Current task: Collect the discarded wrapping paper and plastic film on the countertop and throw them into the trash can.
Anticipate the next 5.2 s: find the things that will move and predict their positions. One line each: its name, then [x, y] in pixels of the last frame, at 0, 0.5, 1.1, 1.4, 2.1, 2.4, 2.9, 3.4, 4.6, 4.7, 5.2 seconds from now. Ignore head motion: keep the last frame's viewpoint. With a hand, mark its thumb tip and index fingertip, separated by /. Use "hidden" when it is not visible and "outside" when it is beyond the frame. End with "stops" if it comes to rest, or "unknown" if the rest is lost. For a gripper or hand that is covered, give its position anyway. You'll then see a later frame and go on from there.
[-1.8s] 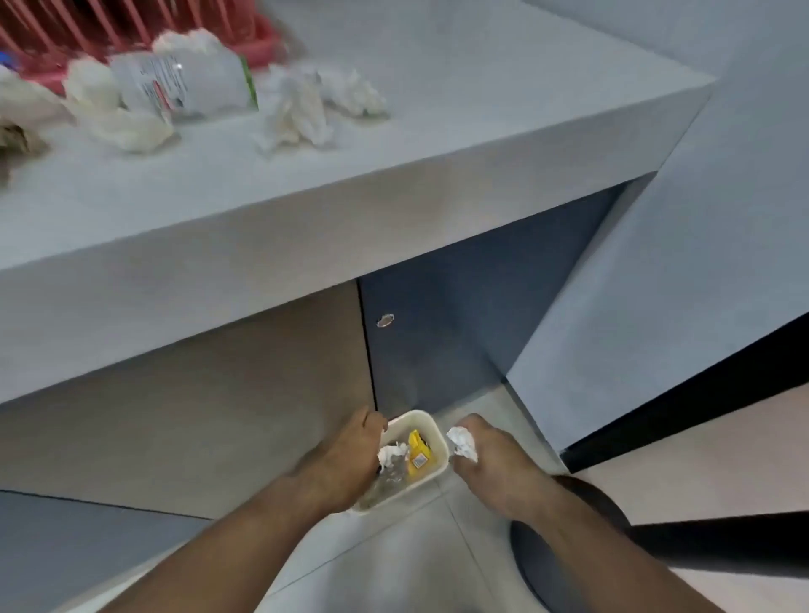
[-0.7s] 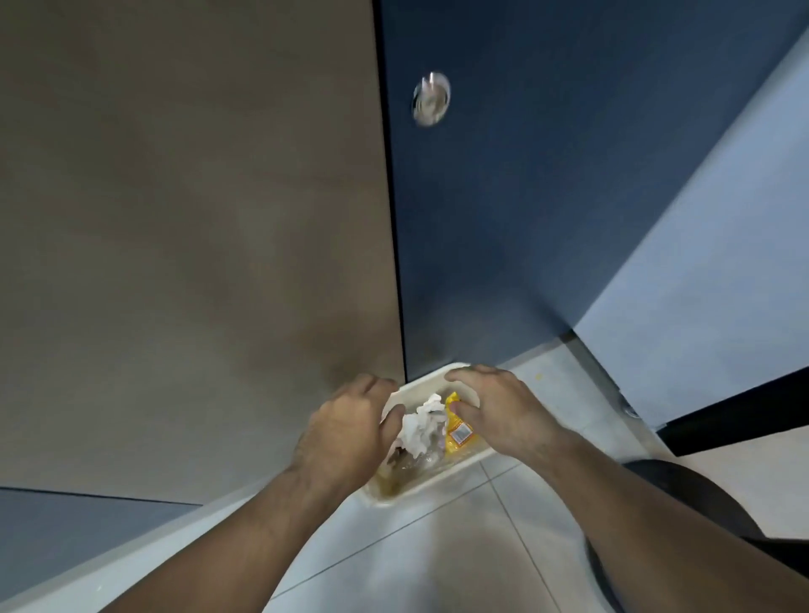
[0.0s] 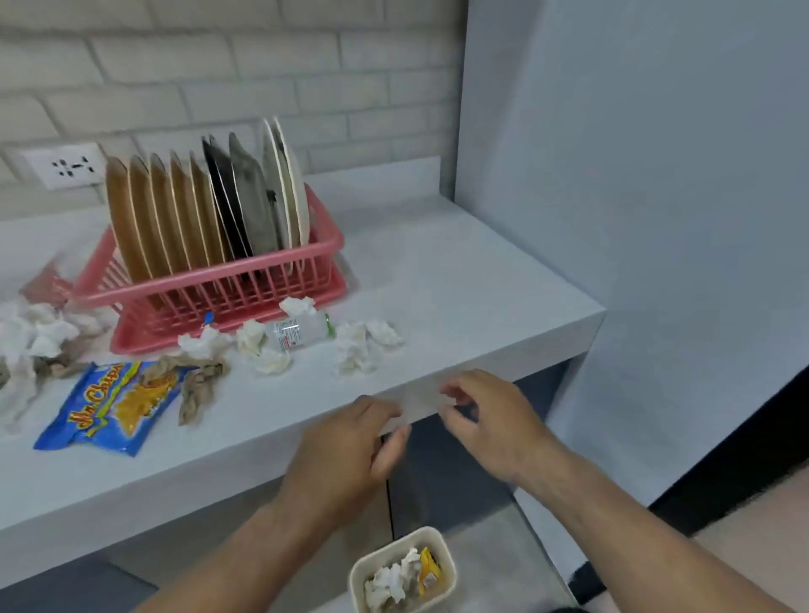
crumpled white tissue: [353, 349] [353, 349] [341, 325] [334, 312] [228, 279] [228, 268] [309, 327] [378, 502] hidden hidden hidden
crumpled white tissue: [384, 334] [384, 334] [406, 318] [399, 304] [311, 327] [316, 291] [412, 347] [468, 505] [391, 573] [391, 573] hidden
small clear plastic bottle: [302, 331] [302, 331] [302, 331] [297, 331] [286, 332] [294, 291] [381, 355] [448, 511] [385, 586] [385, 586] hidden
left hand: [406, 425]/[402, 418] [340, 362]/[338, 343] [355, 348]/[354, 333] [323, 290]/[333, 287] [241, 263]/[229, 292] [242, 253]/[241, 271] [331, 317]/[330, 326] [395, 501]/[392, 505] [373, 578]/[372, 566] [372, 575]/[370, 562] [383, 540]/[381, 532]
right hand: [438, 402]/[435, 391] [401, 358]/[400, 342] [407, 324]/[408, 323] [402, 316]/[405, 314] [306, 334]/[307, 310] [313, 301]/[320, 278] [411, 373]/[392, 348] [469, 531]/[459, 500] [396, 595]/[389, 555] [398, 588]/[395, 552] [402, 525]/[405, 503]

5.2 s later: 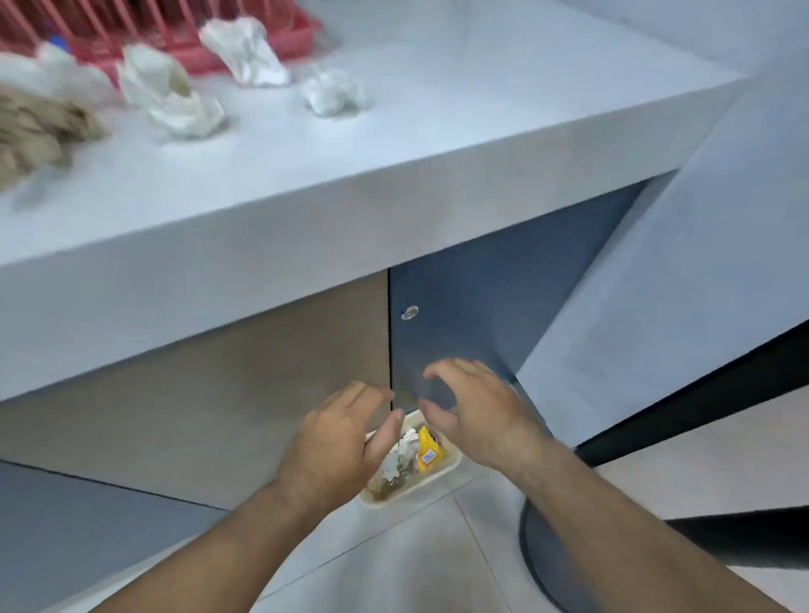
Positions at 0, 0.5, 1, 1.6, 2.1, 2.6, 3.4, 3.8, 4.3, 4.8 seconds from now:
small white tissue wad: [332, 92] [332, 92] [342, 54] [355, 2] outside hidden hidden hidden hidden hidden
crumpled cream tissue: [152, 73] [152, 73] [152, 73] [152, 73] [152, 73] [152, 73] [212, 92] [244, 102] [235, 54] [409, 396]
off-white tissue wad: [188, 115] [188, 115] [188, 115] [188, 115] [188, 115] [188, 115] [263, 41] [296, 61] [388, 91] [495, 386]
left hand: [398, 412]/[392, 404] [362, 83]/[357, 115] outside [251, 47]/[257, 22] outside outside [174, 57]/[174, 72] [246, 95]/[236, 81] [269, 51]/[294, 16] [429, 403]/[428, 365]
right hand: [420, 394]/[421, 369] [496, 23]/[476, 40] [285, 48]/[305, 23] [347, 7]/[341, 26] outside/[396, 18] [177, 35]/[236, 60] [213, 16]/[240, 34] [277, 49]/[271, 65] [342, 88]/[336, 102] [481, 393]/[470, 388]

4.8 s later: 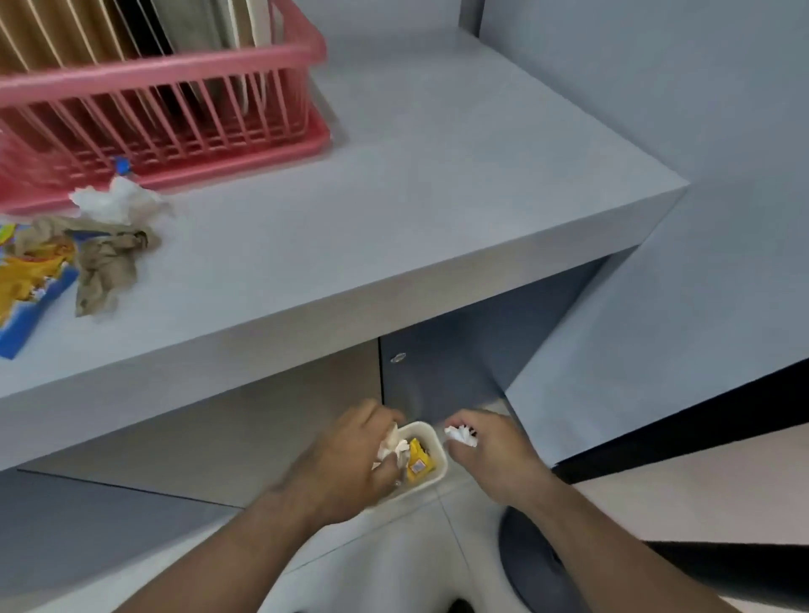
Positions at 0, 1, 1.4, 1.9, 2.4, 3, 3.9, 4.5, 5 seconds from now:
crumpled cream tissue: [388, 445] [377, 472] hidden hidden hidden hidden hidden hidden hidden
off-white tissue wad: [461, 435] [392, 468] [395, 463] hidden hidden hidden hidden hidden hidden
twisted brown paper napkin: [104, 257] [104, 257] [104, 257] [104, 257] [104, 257] [104, 257] [154, 222] hidden hidden
left hand: [402, 453]/[406, 418] [377, 473]/[372, 459] [369, 469]/[365, 455] [324, 434]/[324, 414] outside/[27, 265] outside [8, 179]/[40, 153] [90, 182]/[117, 181] outside
right hand: [449, 440]/[440, 435] [388, 477]/[389, 453] [403, 467]/[400, 443] [361, 403]/[358, 369] [175, 306]/[203, 272] [35, 293]/[104, 265] [138, 172]/[158, 199] [214, 182]/[188, 187] [76, 151]/[104, 181]

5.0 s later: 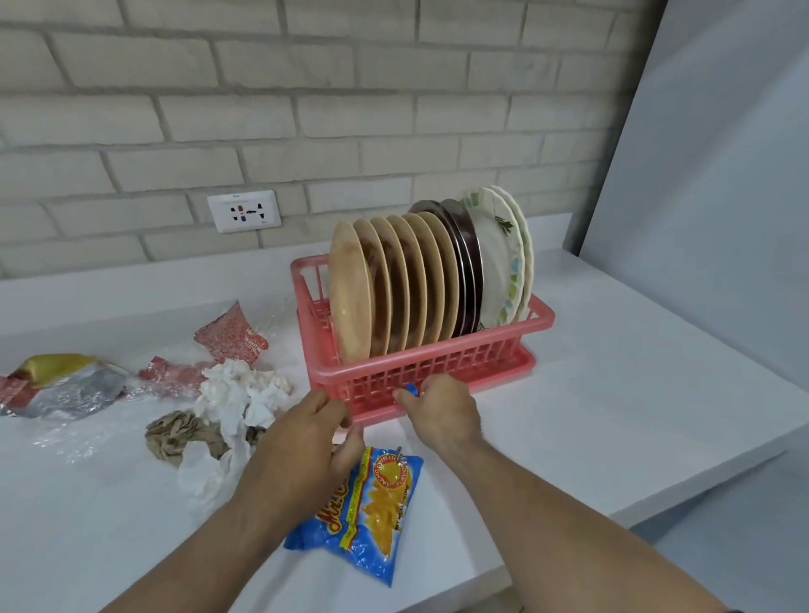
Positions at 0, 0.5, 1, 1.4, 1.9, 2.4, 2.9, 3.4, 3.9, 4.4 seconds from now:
small blue plastic scrap: [412, 391] [487, 421] [586, 462] [666, 540] [592, 598] outside outside outside stops
left hand: [355, 421]/[350, 428] [340, 427]/[342, 427] [494, 474]/[474, 483] [664, 589]/[612, 608] outside outside outside outside outside/[661, 598] [636, 547]/[599, 511]
right hand: [398, 386]/[415, 409] [465, 396]/[471, 412] [551, 459]/[586, 488] [680, 543]/[700, 574] outside outside outside outside [762, 590]/[728, 549] [719, 532]/[682, 496]

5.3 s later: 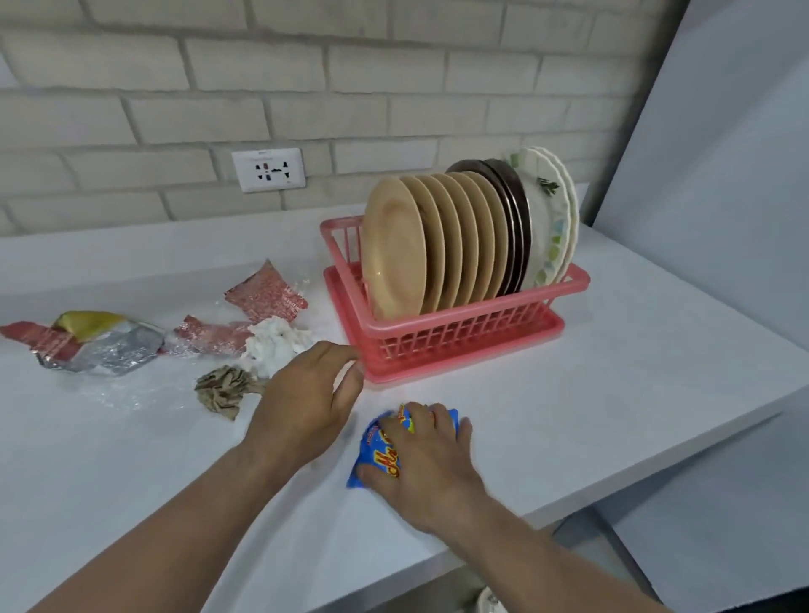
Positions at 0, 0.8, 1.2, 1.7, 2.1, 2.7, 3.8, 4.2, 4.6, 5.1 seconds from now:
blue Mr. Chips bag: [398, 447] [456, 450] [444, 461] [420, 442] [397, 442] [365, 447] [418, 469] [585, 455] [702, 433] [679, 565]
long white tissue: [273, 420] [273, 420] [273, 420] [263, 421] [253, 422] [251, 418] hidden hidden hidden [644, 559]
left hand: [357, 367]/[361, 360] [369, 496]/[362, 492] [305, 436]/[275, 422] [288, 372]/[255, 384] [242, 348]/[225, 382] [233, 391]/[231, 401] [324, 431]/[316, 442] [495, 435]/[459, 474] [617, 454]/[581, 490] [645, 577]/[637, 534]
right hand: [361, 467]/[380, 434] [431, 428]/[472, 470] [427, 444]/[440, 482] [398, 427]/[417, 462] [369, 425]/[387, 460] [335, 427]/[356, 460] [381, 433]/[400, 429] [555, 413]/[564, 430] [665, 417]/[672, 432] [662, 564]/[660, 550]

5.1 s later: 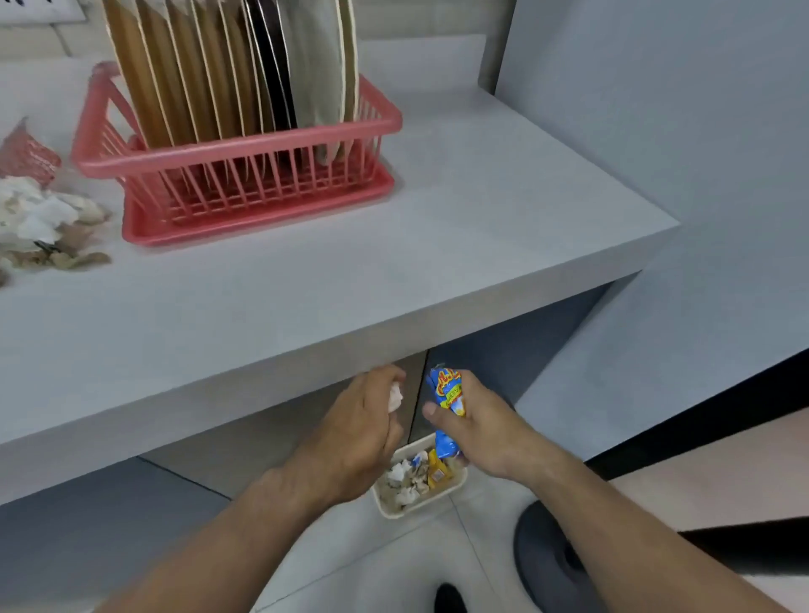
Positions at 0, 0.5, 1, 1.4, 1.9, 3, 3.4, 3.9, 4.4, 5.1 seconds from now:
blue Mr. Chips bag: [446, 404] [453, 447] [430, 459] [411, 466] [426, 466] [426, 466] hidden hidden hidden hidden
long white tissue: [394, 397] [417, 462] [422, 487] [422, 487] [422, 487] hidden hidden hidden hidden hidden
small brown paper scrap: [61, 258] [61, 258] [61, 258] [61, 258] [61, 258] [61, 258] [61, 258] [61, 258] [61, 258] [79, 261]
left hand: [393, 413]/[403, 378] [413, 467]/[415, 450] [407, 477]/[398, 459] [395, 480]/[392, 473] [408, 467]/[404, 463] [293, 267]/[293, 243] [180, 262]/[187, 242] outside/[6, 216] outside [55, 248]/[54, 239]
right hand: [423, 403]/[439, 395] [452, 446]/[457, 440] [431, 466]/[435, 448] [423, 473]/[420, 464] [446, 459]/[441, 461] [336, 252]/[340, 214] [256, 245]/[255, 216] [53, 244]/[68, 218] [22, 211]/[50, 204] [23, 200]/outside

